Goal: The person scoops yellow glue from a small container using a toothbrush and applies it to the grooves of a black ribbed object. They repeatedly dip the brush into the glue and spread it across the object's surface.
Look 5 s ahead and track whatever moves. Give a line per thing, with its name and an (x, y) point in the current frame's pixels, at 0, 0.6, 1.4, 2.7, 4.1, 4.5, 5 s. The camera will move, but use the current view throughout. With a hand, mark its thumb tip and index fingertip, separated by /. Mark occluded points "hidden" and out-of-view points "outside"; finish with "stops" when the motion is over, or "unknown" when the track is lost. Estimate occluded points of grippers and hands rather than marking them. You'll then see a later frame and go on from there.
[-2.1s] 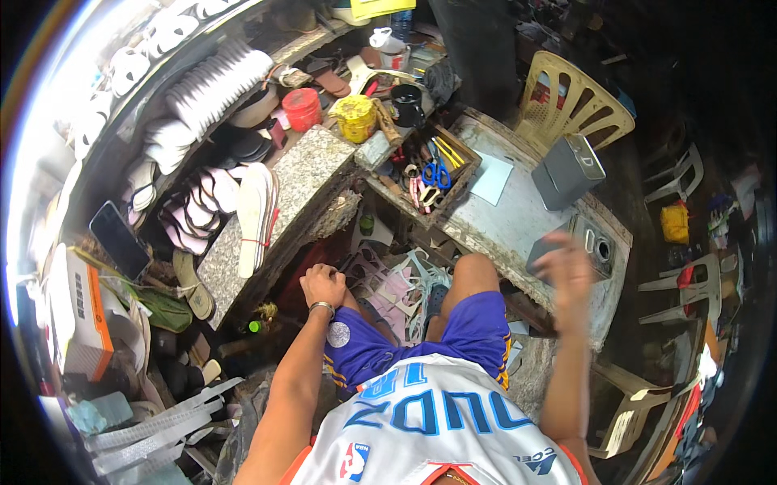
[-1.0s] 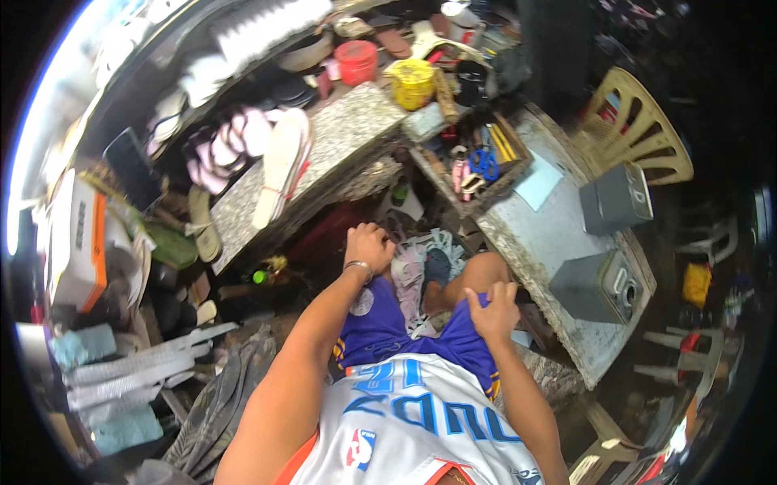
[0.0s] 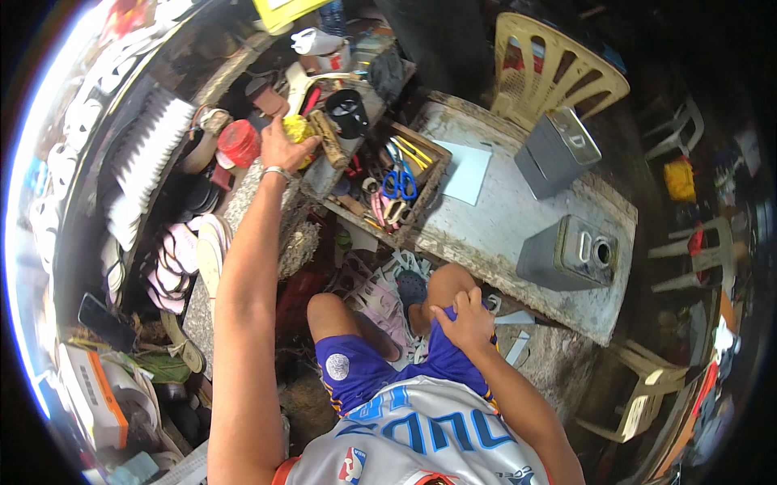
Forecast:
small yellow glue jar: (300, 141) (363, 175) (519, 254) (529, 272) (523, 256) stops
yellow jar lid: (295, 127) (345, 158) (520, 248) (531, 260) (498, 225) stops
metal can wrapped in dark gray strips: (567, 255) (567, 255) (601, 250) stops
left hand: (316, 139)/(281, 114) (363, 185)/(353, 127) (514, 272)/(521, 227) (525, 281)/(529, 241) (483, 205)/(497, 220) (464, 220)/(458, 225) (354, 318)/(353, 307)
right hand: (435, 311)/(457, 308) (481, 300)/(499, 286) (591, 273)/(596, 270) (495, 277)/(532, 255) (499, 276)/(541, 260) (495, 273)/(538, 256) (510, 269)/(543, 258)

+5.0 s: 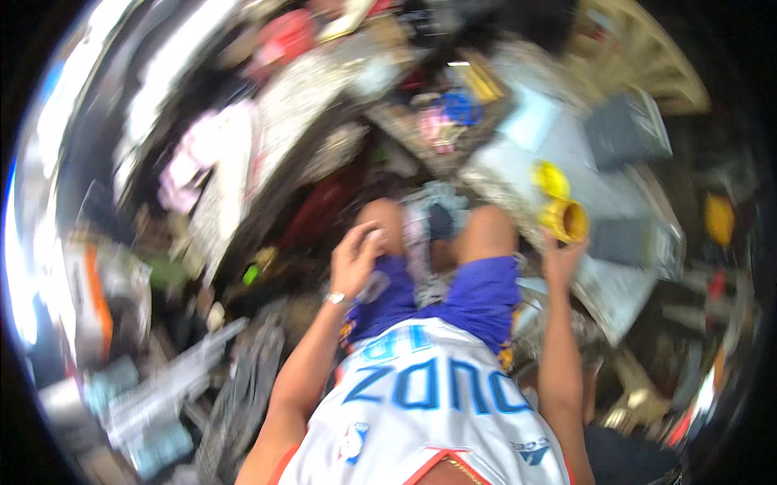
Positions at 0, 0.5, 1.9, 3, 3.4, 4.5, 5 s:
white and red toothbrush: hidden hidden hidden (285, 279) (299, 276) (307, 266) (310, 260)
left hand: (376, 236)/(377, 225) (332, 296)/(333, 292) (261, 264)/(284, 262) (264, 264)/(276, 261) (264, 264)/(275, 259) (300, 242)/(300, 256) (294, 235)/(297, 249)
right hand: (546, 229)/(580, 230) (563, 243)/(596, 239) (283, 279)/(285, 271) (289, 282)/(294, 277) (309, 279)/(317, 277) (329, 283)/(332, 273) (326, 290)/(327, 277)

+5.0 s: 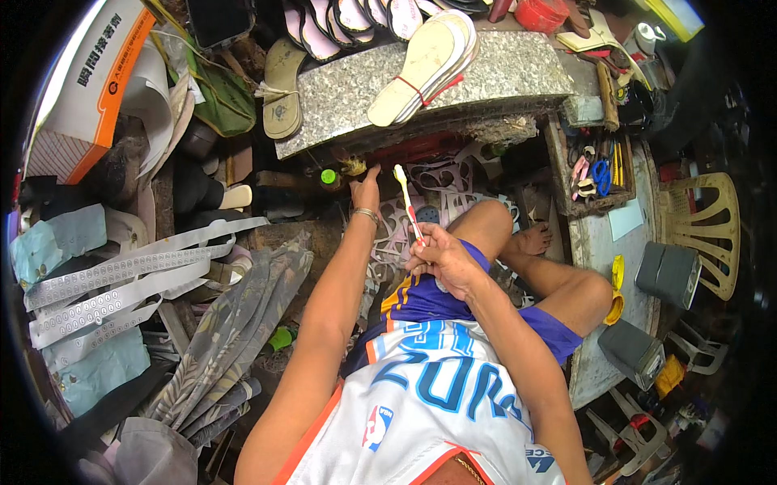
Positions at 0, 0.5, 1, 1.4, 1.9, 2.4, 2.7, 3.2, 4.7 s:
white and red toothbrush: (409, 205) (400, 198) (385, 185) (384, 194) (384, 198) (371, 200) (372, 199) (371, 197) (376, 193)
stick with a lump of dried yellow glue: (353, 166) (357, 178) stops
left hand: (377, 162)/(358, 175) (378, 187)/(366, 195) (377, 196)/(378, 203) (380, 195)/(381, 202) (376, 199)/(377, 206) (377, 203)/(377, 217) (376, 205)/(378, 217) (375, 206)/(378, 222) (370, 206)/(375, 227)
right hand: (413, 247)/(410, 231) (410, 225)/(408, 217) (394, 207)/(394, 198) (393, 224)/(396, 210) (406, 223)/(406, 209) (396, 211)/(394, 203) (387, 210)/(394, 210) (386, 207)/(384, 212) (384, 206)/(379, 227)

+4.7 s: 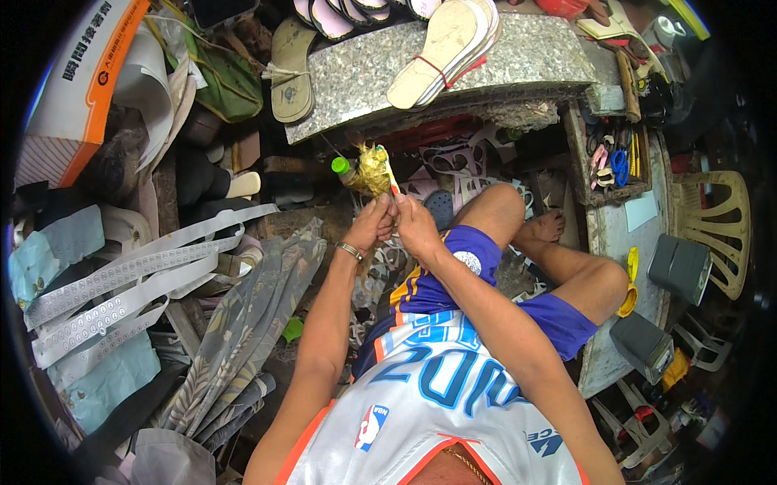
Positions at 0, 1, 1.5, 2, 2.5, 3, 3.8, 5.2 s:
white and red toothbrush: (392, 178) (393, 175) (392, 197) (429, 178) (401, 179) (391, 189) (398, 190) (402, 195)
left hand: (384, 192)/(390, 213) (384, 192)/(389, 210) (380, 193)/(385, 212) (380, 187)/(382, 204) (385, 188)/(389, 200) (387, 189)/(383, 190) (385, 186)/(378, 186) (391, 188)/(387, 204)
right hand: (400, 192)/(395, 213) (398, 182)/(393, 203) (395, 199)/(404, 213) (432, 197)/(435, 210) (406, 193)/(408, 193) (394, 205)/(392, 200) (412, 203)/(409, 201) (414, 212)/(404, 214)

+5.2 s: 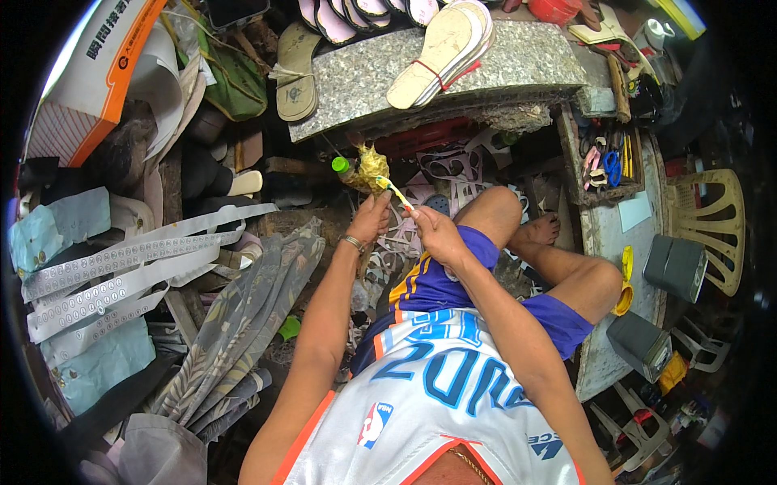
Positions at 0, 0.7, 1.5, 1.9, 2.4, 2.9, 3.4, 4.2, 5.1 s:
white and red toothbrush: (399, 196) (401, 196) (406, 178) (576, 220) (627, 332) (630, 398) (601, 382) (599, 371) (603, 371)
left hand: (389, 190)/(385, 205) (389, 193)/(387, 208) (376, 185)/(375, 199) (381, 188)/(368, 175) (405, 199)/(389, 176) (555, 209)/(560, 188) (662, 359)/(666, 359) (652, 350)/(654, 348) (649, 353)/(653, 350)
right hand: (411, 212)/(402, 215) (411, 212)/(406, 210) (404, 196)/(400, 194) (564, 258)/(551, 250) (605, 339)/(600, 340) (626, 377)/(618, 386) (599, 365)/(591, 371) stops

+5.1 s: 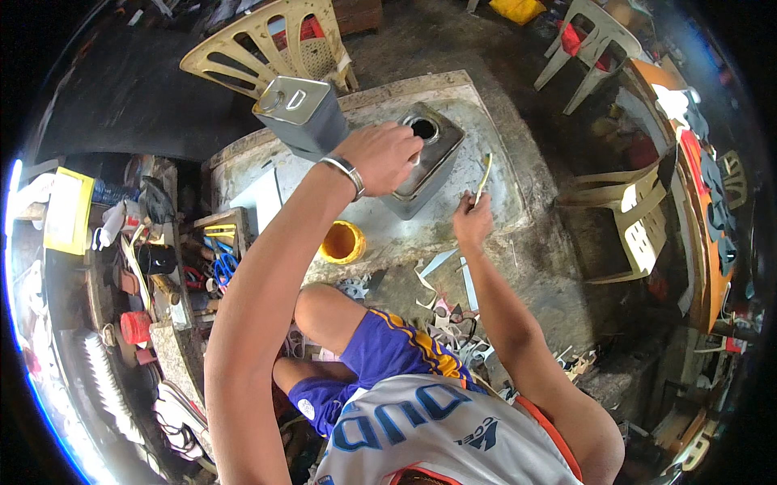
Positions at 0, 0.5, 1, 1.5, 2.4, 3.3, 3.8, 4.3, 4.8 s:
metal can wrapped in dark gray strips: (419, 161) (408, 162) (272, 233) (247, 318) (248, 318) (250, 321) (250, 323) (250, 322) (251, 316)
white and red toothbrush: (482, 182) (483, 181) (485, 177) (446, 197) (375, 234) (372, 231) (353, 227) (335, 208) (385, 257)
left hand: (408, 169)/(406, 157) (423, 160)/(406, 156) (218, 218)/(193, 237) (186, 314)/(179, 330) (188, 327)/(193, 345) (185, 336)/(193, 342) (186, 339)/(194, 349) (189, 338)/(195, 348) (192, 330)/(195, 346)
right hand: (467, 192)/(474, 200) (468, 192)/(475, 199) (467, 191)/(475, 197) (434, 219)/(448, 215) (402, 246)/(397, 234) (404, 237)/(395, 227) (376, 230)/(370, 225) (378, 224)/(364, 216) (401, 243)/(389, 234)

